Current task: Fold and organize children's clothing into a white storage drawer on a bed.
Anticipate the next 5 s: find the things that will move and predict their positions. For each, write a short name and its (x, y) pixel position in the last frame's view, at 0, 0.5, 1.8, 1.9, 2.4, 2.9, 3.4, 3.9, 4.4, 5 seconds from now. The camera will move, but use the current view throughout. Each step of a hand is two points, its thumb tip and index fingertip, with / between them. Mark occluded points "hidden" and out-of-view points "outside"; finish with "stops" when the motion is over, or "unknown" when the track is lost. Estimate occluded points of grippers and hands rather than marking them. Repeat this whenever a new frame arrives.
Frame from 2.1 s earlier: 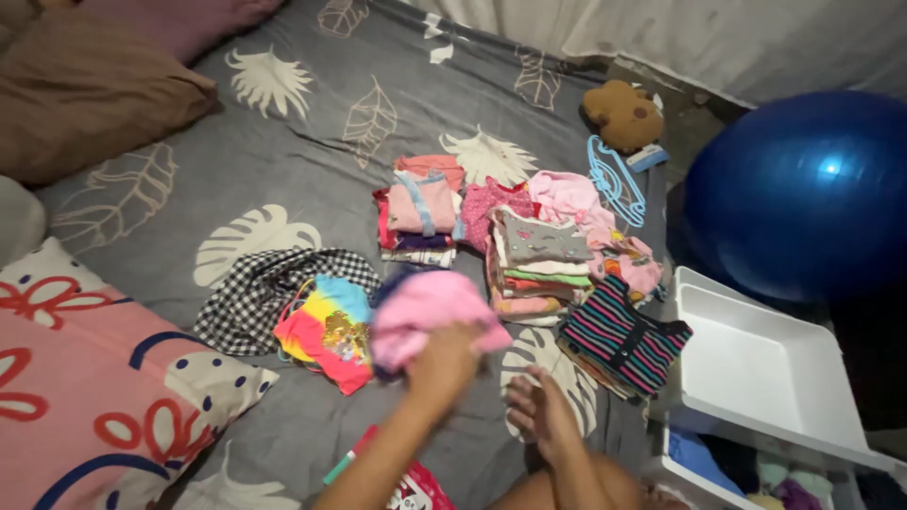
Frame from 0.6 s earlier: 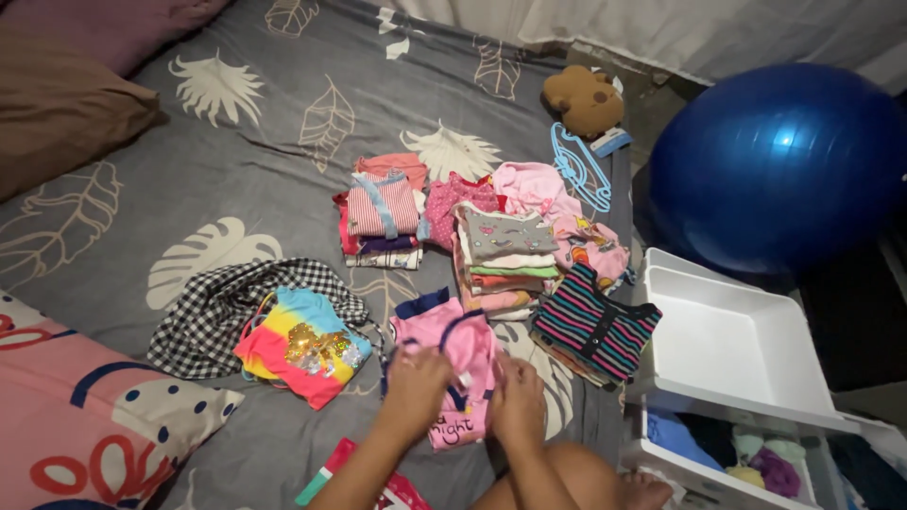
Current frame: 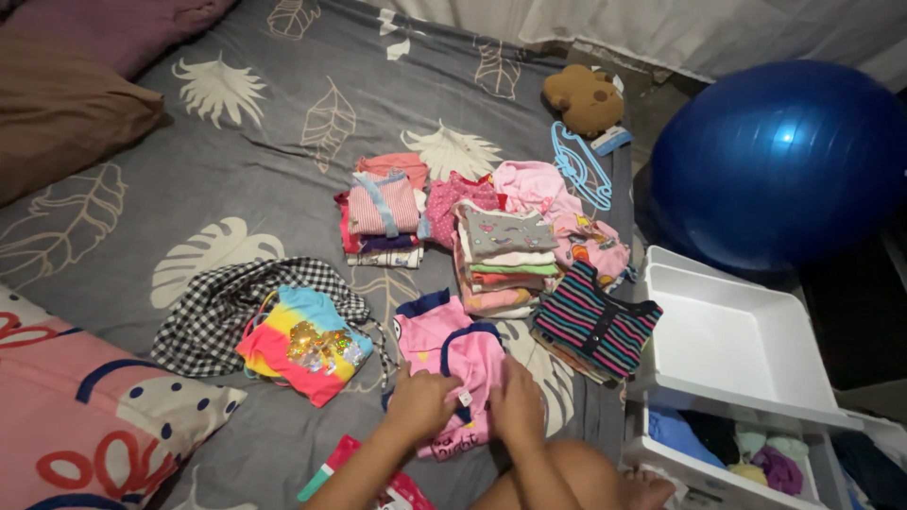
pink shirt with navy trim: (451, 368) (440, 370) (447, 366) (450, 362) (449, 363) (454, 388) (448, 403) (476, 400) (477, 408) (443, 367)
left hand: (457, 404)/(459, 385) (479, 370)/(460, 347) (422, 355)/(418, 346) (417, 343)/(412, 339) (444, 398)/(429, 369) (477, 441)/(475, 431) (440, 336)/(430, 314) (448, 326)/(441, 307) (441, 358)/(421, 336) (416, 297)/(411, 294)
right hand: (497, 384)/(505, 357) (490, 382)/(501, 367) (457, 418)/(452, 387) (472, 410)/(465, 395) (488, 388)/(493, 367) (501, 371)/(526, 351) (492, 396)/(491, 371) (528, 379)/(529, 375) (528, 373)/(538, 362) (519, 368)/(517, 366)

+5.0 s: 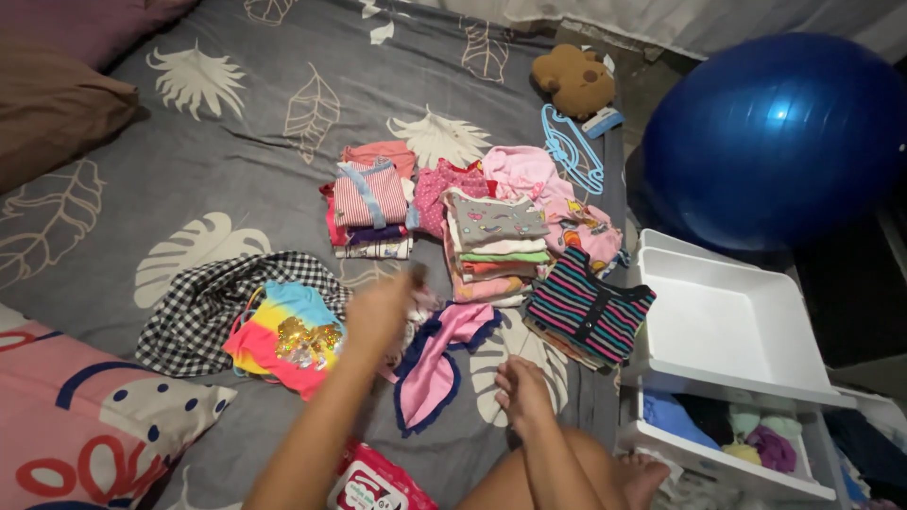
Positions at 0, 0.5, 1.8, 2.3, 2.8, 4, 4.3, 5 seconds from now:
pink shirt with navy trim: (437, 361) (446, 358) (477, 373) (465, 390) (478, 386) (609, 299) (589, 294) (597, 312)
rainbow top with gold sequins: (289, 336) (289, 336) (289, 336) (289, 336) (289, 336) (289, 336) (289, 336) (429, 336)
left hand: (408, 291)/(403, 287) (443, 343)/(417, 318) (428, 374)/(433, 363) (433, 385)/(450, 352) (435, 351)/(421, 346) (586, 284)/(550, 254) (453, 342)/(437, 315) (393, 325)/(392, 308)
right hand: (515, 359)/(512, 357) (503, 365)/(500, 364) (520, 368)/(537, 347) (485, 382)/(485, 367) (496, 390)/(507, 400) (588, 344)/(606, 316) (550, 335)/(570, 305) (513, 368)/(507, 357)

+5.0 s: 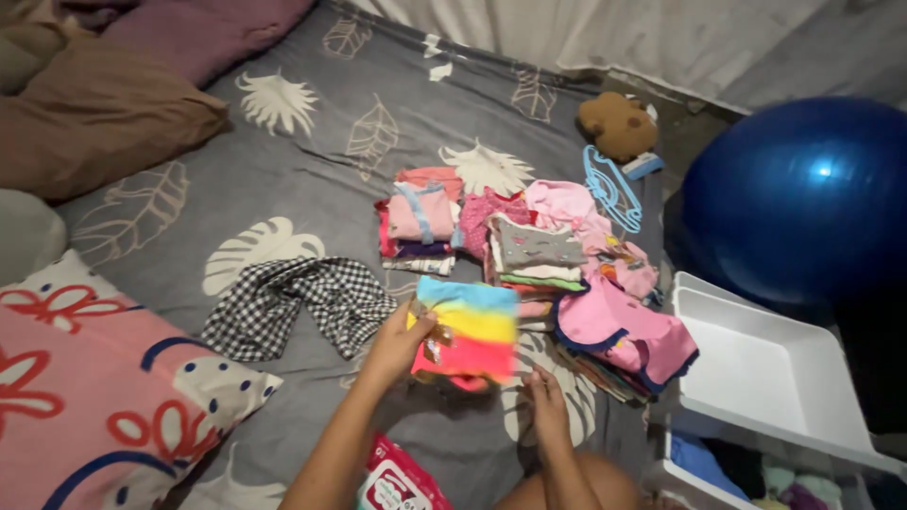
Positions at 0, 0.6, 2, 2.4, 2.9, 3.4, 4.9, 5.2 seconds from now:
rainbow top with gold sequins: (465, 331) (471, 362) (445, 345) (454, 350) (448, 353) (475, 362) (442, 268) (438, 280)
black and white checkered shorts: (295, 300) (295, 300) (295, 300) (295, 300) (295, 300) (295, 300) (295, 300) (305, 283)
left hand: (433, 318)/(433, 304) (526, 398)/(505, 344) (439, 365)/(438, 321) (425, 326)/(394, 289) (420, 341)/(418, 306) (467, 344)/(445, 333) (449, 300)/(450, 278) (375, 327)/(369, 308)
right hand: (537, 378)/(532, 368) (540, 383)/(531, 380) (466, 418)/(464, 397) (494, 404)/(501, 378) (489, 414)/(498, 384) (513, 380)/(508, 383) (497, 388)/(497, 386) (496, 393)/(498, 391)

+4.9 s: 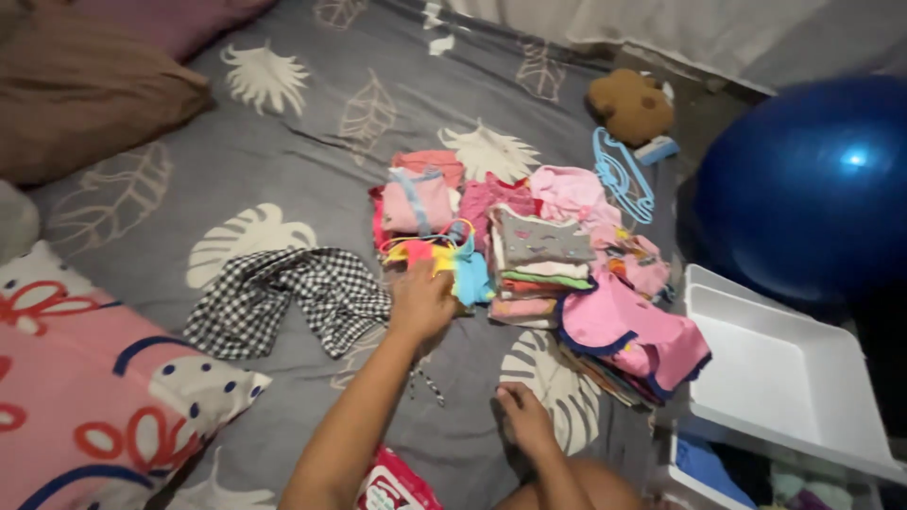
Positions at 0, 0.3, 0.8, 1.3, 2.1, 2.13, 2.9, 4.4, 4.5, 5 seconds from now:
rainbow top with gold sequins: (442, 269) (437, 282) (437, 282) (451, 247) (450, 278) stops
black and white checkered shorts: (286, 295) (288, 297) (422, 365) (425, 361) (437, 358) (438, 356) (417, 356) (440, 406) (593, 359) (692, 434)
left hand: (449, 301)/(450, 276) (371, 329)/(364, 308) (507, 365)/(508, 363) (455, 252)/(453, 242) (393, 389)/(412, 348) (385, 375)/(402, 341) (324, 372)/(319, 326) (601, 365)/(595, 336) (619, 295)/(608, 280) (656, 200)/(635, 217)
right hand: (501, 392)/(501, 388) (500, 397)/(502, 393) (519, 397)/(511, 403) (518, 391)/(513, 394) (551, 384)/(556, 365) (554, 386)/(560, 365) (513, 400)/(543, 387) (658, 387)/(665, 363) (689, 390)/(712, 367) (879, 361)/(848, 340)

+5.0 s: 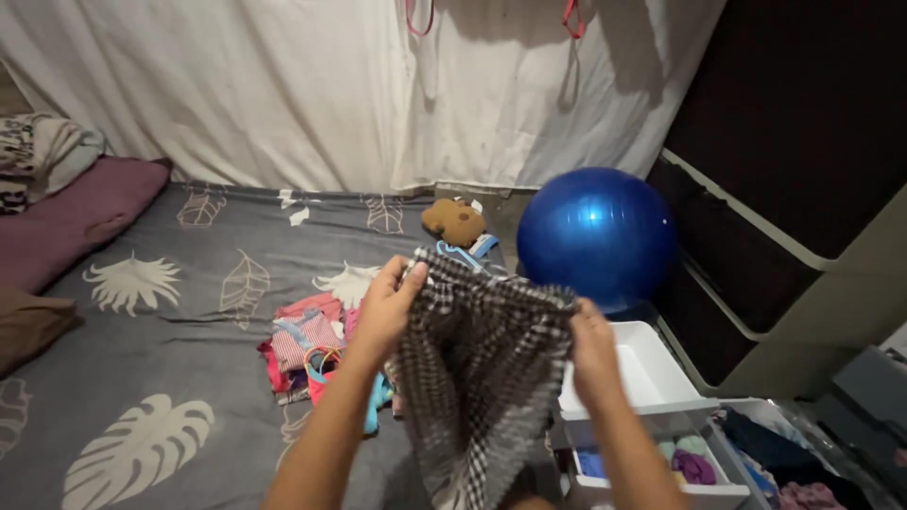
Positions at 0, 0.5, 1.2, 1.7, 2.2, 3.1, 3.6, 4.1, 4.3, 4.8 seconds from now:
black and white checkered shorts: (479, 375) (464, 382) (448, 353) (467, 381) (456, 342) (375, 487) (357, 489) (354, 472) stops
left hand: (422, 267)/(421, 280) (420, 255)/(409, 254) (478, 300)/(478, 257) (486, 296)/(472, 268) (408, 265)/(399, 242) (254, 490)/(229, 489) outside/(206, 499) (370, 505)/(380, 458) outside/(377, 484) (369, 431)/(367, 429)
right hand: (571, 311)/(557, 308) (556, 286)/(556, 289) (500, 304)/(503, 283) (537, 387)/(526, 385) (521, 365)/(512, 361) (481, 386)/(485, 378) (457, 444)/(469, 436) (464, 425)/(463, 429) (472, 467)/(480, 465) (432, 476)/(434, 475)

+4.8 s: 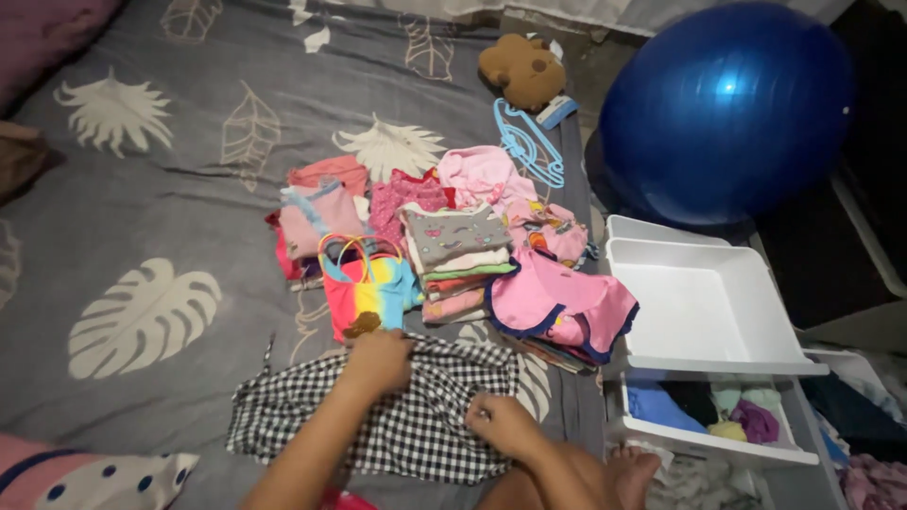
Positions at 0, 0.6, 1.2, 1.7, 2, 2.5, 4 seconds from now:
black and white checkered shorts: (383, 408) (381, 409) (396, 409) (392, 403) (391, 396) (411, 405) (247, 267)
red and green wipes pack: (347, 501) (347, 501) (347, 501) (347, 501) (347, 501) (347, 501) outside
left hand: (403, 360)/(401, 355) (421, 377)/(418, 362) (278, 425)/(227, 419) (283, 404)/(250, 393) (347, 406)/(315, 386) (390, 390)/(357, 375) outside
right hand: (473, 419)/(474, 415) (490, 383)/(489, 373) (498, 408)/(520, 378) (473, 410)/(486, 380) (391, 445)/(382, 426) (447, 409)/(458, 405) (386, 449)/(383, 435)

